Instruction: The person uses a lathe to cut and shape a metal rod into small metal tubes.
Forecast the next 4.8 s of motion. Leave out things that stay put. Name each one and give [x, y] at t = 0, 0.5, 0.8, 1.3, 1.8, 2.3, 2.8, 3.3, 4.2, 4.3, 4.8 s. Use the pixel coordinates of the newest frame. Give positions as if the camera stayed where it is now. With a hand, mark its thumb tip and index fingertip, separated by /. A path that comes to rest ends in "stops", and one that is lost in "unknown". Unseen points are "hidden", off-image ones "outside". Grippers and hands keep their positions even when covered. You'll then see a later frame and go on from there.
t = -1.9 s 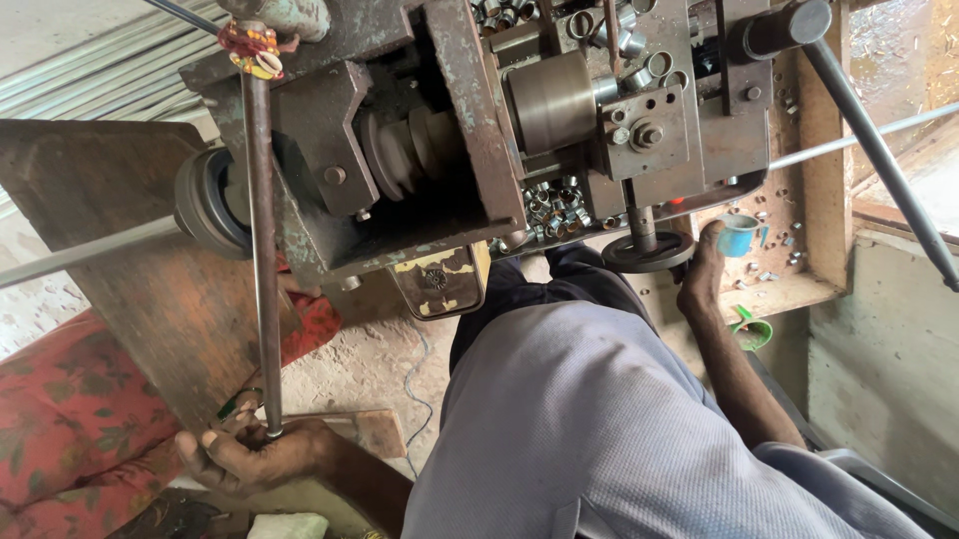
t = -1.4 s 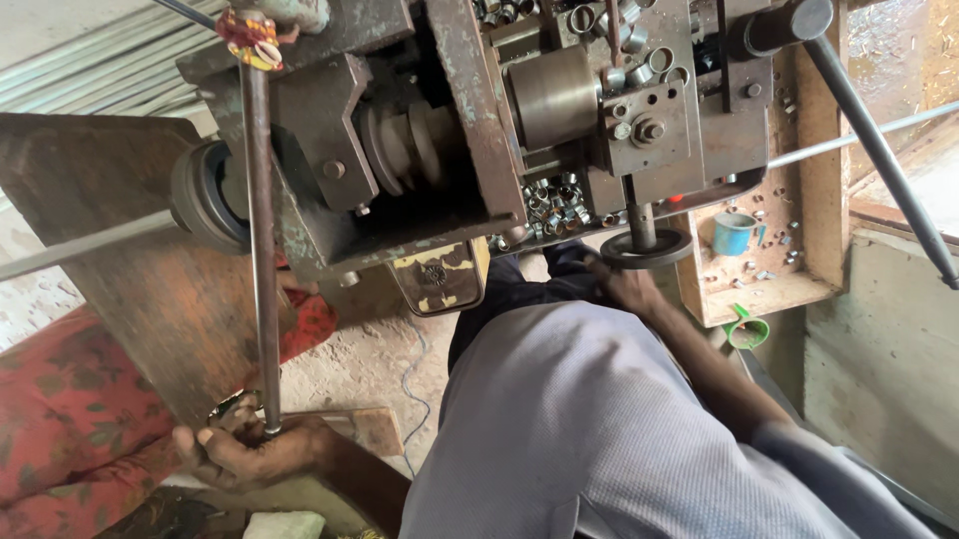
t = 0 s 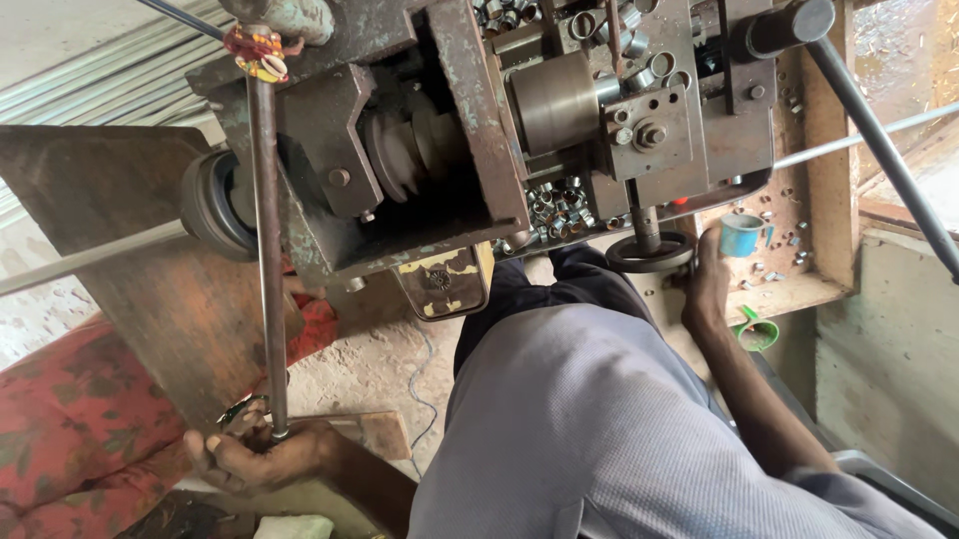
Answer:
left hand: [217, 447]/[202, 425] [220, 445]/[211, 423] [242, 429]/[218, 436] [235, 442]/[217, 431] [221, 421]/[200, 438] [208, 445]/[198, 418] [222, 444]/[204, 425] [217, 448]/[197, 422] [238, 417]/[202, 442] [230, 434]/[201, 435] [212, 443]/[189, 422]
right hand: [702, 234]/[667, 251] [728, 223]/[686, 248] [706, 236]/[674, 261] [668, 270]/[659, 277] [617, 269]/[615, 267] [637, 273]/[634, 278] [729, 224]/[688, 259] [677, 246]/[661, 270] [625, 263]/[621, 260] [626, 276]/[619, 282] [675, 247]/[653, 267]

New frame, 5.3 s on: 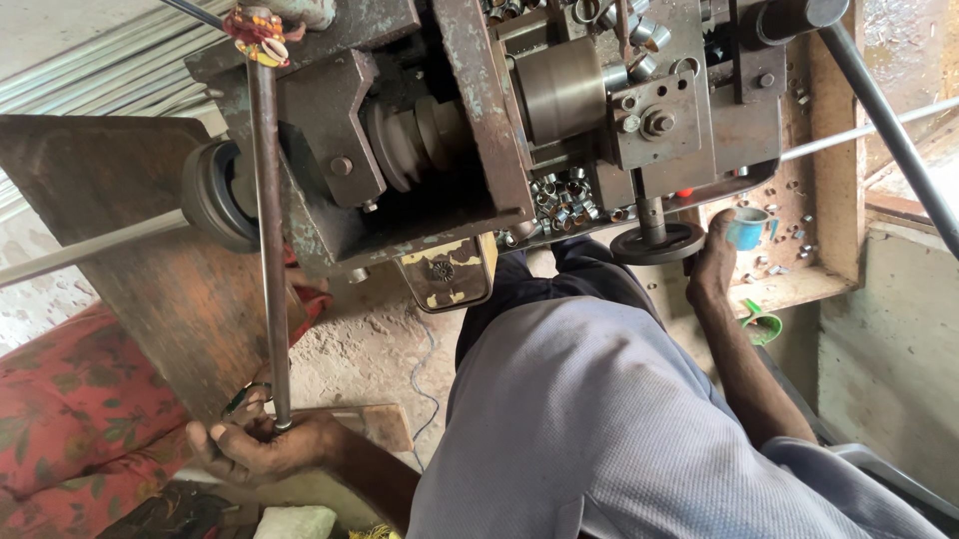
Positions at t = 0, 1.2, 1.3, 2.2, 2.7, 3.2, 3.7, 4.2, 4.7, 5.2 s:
left hand: [232, 415]/[211, 421] [262, 404]/[227, 435] [245, 407]/[211, 432] [217, 440]/[197, 422] [217, 440]/[195, 422] [232, 436]/[214, 420] [246, 411]/[217, 434] [225, 432]/[202, 425] [208, 437]/[189, 417] [209, 432]/[190, 417]
right hand: [733, 216]/[683, 233] [647, 250]/[631, 245] [639, 255]/[633, 255] [730, 217]/[683, 233] [730, 213]/[678, 232] [683, 240]/[666, 265] [648, 292]/[631, 287] [631, 275]/[622, 280] [670, 247]/[651, 258] [727, 213]/[691, 236]

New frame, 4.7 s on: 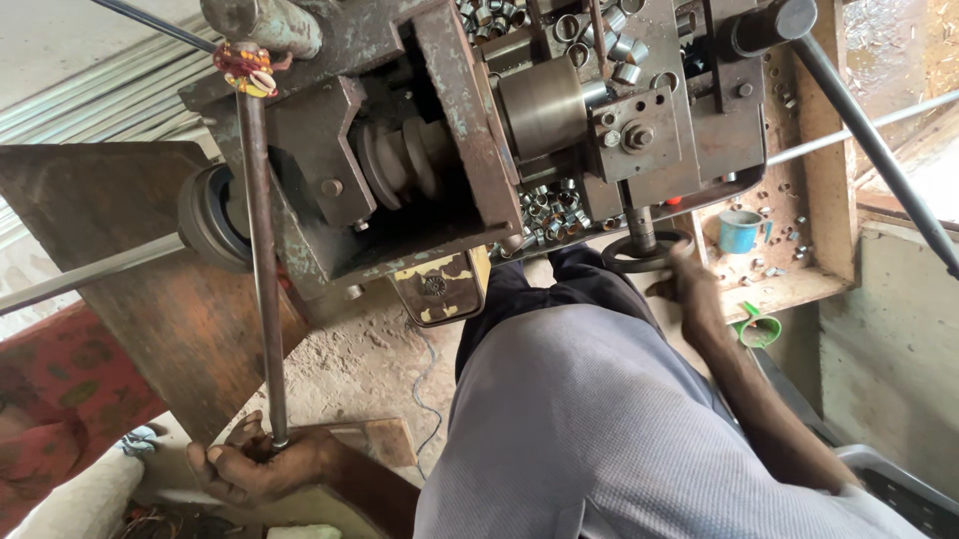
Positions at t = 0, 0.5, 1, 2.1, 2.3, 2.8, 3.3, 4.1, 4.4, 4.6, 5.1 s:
left hand: [211, 456]/[192, 437] [212, 452]/[193, 437] [216, 453]/[199, 434] [262, 423]/[222, 457] [277, 420]/[240, 458] [239, 457]/[219, 453] [215, 458]/[195, 442] [218, 463]/[196, 449] [220, 469]/[208, 444] [227, 460]/[207, 440] [279, 434]/[240, 465]
right hand: [667, 254]/[649, 265] [722, 219]/[688, 242] [610, 266]/[615, 273] [671, 276]/[656, 288] [614, 279]/[617, 289] [646, 290]/[637, 297] [689, 246]/[661, 257] [718, 226]/[675, 248] [620, 267]/[613, 276] [660, 261]/[652, 267] [652, 261]/[632, 255]

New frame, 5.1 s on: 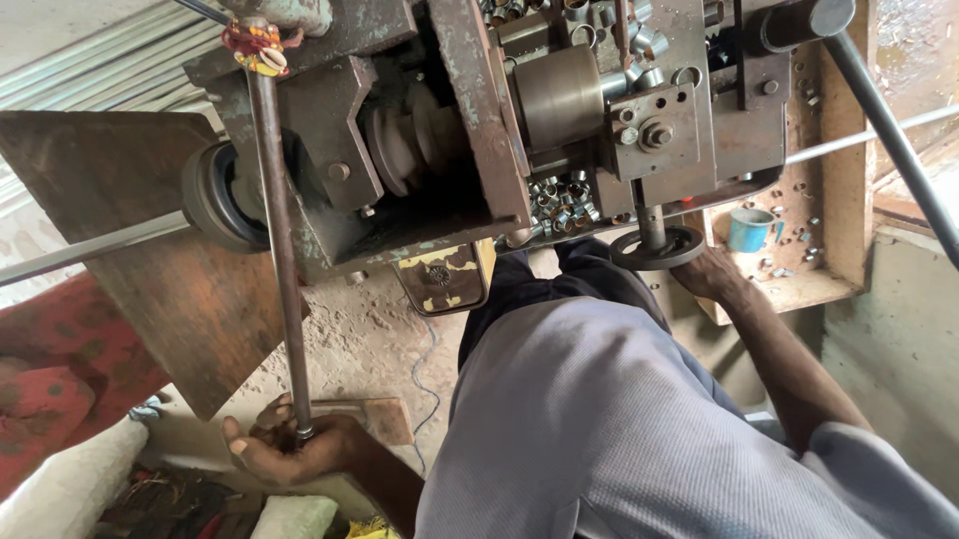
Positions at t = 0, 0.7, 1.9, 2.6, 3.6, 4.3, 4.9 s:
left hand: [280, 415]/[240, 444] [215, 432]/[198, 418] [238, 433]/[213, 431] [210, 437]/[194, 417] [219, 433]/[200, 418] [221, 431]/[212, 409] [275, 409]/[234, 439]
right hand: [659, 257]/[640, 250] [658, 260]/[645, 277] [649, 248]/[651, 247] [623, 271]/[621, 269] [735, 223]/[687, 249] [628, 254]/[630, 260] [659, 256]/[646, 250]

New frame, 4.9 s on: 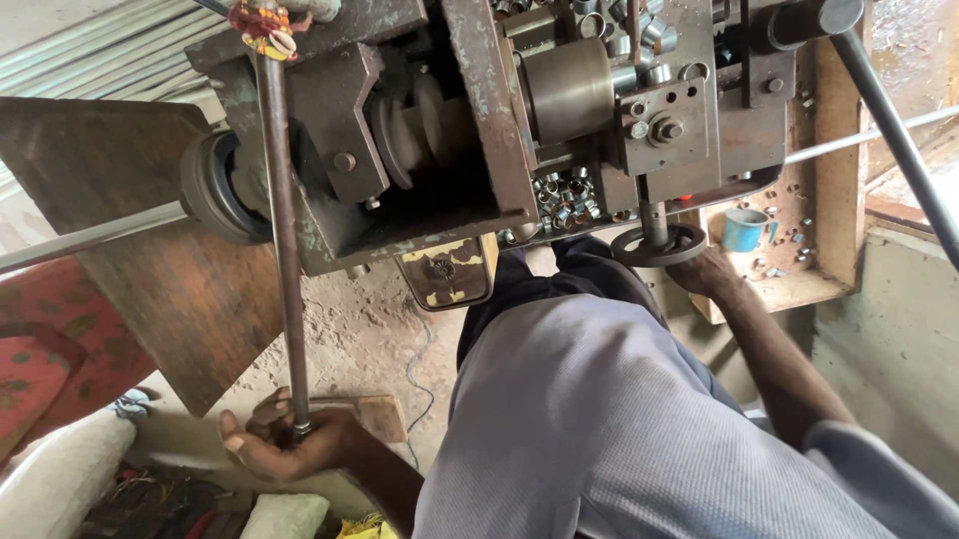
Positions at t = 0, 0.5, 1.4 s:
left hand: [274, 408]/[232, 439] [207, 437]/[191, 413] [213, 435]/[196, 412]
right hand: [655, 254]/[643, 248] [641, 263]/[640, 248] [736, 214]/[682, 231]

